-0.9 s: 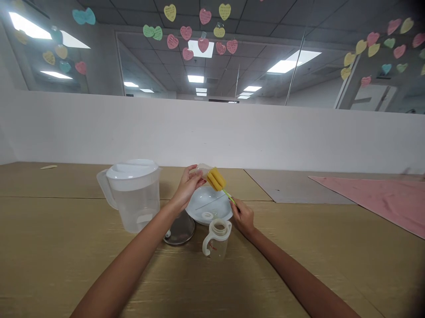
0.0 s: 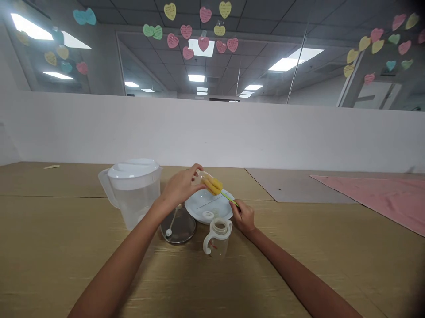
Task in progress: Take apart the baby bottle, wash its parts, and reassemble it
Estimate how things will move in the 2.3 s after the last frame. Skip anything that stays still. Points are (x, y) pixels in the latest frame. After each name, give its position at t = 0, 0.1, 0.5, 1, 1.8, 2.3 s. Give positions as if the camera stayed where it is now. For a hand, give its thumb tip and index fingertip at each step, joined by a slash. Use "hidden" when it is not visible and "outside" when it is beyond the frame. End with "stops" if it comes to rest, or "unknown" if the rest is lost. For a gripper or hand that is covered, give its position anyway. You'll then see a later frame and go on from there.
yellow sponge brush with green handle: (218, 189) (223, 185) (235, 178) (235, 178) (227, 182) (219, 189)
clear bottle cap: (201, 178) (194, 175) (176, 211) (179, 214) (182, 217) (182, 217)
clear silicone bottle nipple: (218, 213) (218, 213) (218, 213) (218, 213) (206, 186) (204, 176)
left hand: (206, 185)/(203, 173) (193, 181)/(193, 169) (173, 216)/(178, 203) (182, 209)/(183, 200) (210, 188)/(211, 185) (201, 175)/(206, 170)
right hand: (231, 203)/(231, 208) (234, 201)/(234, 207) (241, 195)/(239, 203) (240, 195)/(237, 202) (236, 200)/(237, 208) (232, 204)/(235, 212)

